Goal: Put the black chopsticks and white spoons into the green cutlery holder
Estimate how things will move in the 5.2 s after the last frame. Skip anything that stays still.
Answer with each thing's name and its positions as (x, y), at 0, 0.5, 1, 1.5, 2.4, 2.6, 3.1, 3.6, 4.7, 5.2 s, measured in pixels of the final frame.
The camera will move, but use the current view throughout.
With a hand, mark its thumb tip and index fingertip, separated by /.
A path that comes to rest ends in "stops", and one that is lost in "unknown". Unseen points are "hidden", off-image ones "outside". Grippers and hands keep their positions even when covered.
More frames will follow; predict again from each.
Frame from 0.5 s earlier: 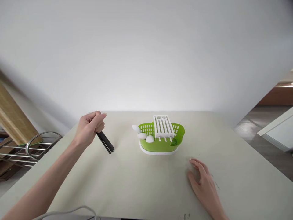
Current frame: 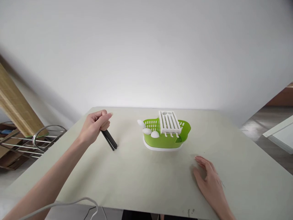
bunch of black chopsticks: (107, 135) (111, 136) (110, 135) (104, 145) (98, 155) stops
bunch of white spoons: (147, 130) (147, 130) (147, 130) (147, 130) (147, 130) (147, 130) (151, 130) (152, 124) (143, 108) (115, 110)
left hand: (111, 114)/(98, 123) (116, 118)/(106, 126) (114, 133)/(114, 135) (108, 144)/(109, 139) (150, 138)/(142, 114) (159, 137)/(156, 120) (159, 135)/(158, 129) (158, 123)/(155, 123) (141, 93)/(136, 103) (112, 99)/(109, 107)
right hand: (195, 167)/(196, 159) (196, 167)/(196, 159) (197, 168)/(196, 160) (196, 169)/(196, 161) (196, 168)/(193, 162) (196, 168)/(193, 162) (196, 168)/(192, 163) stops

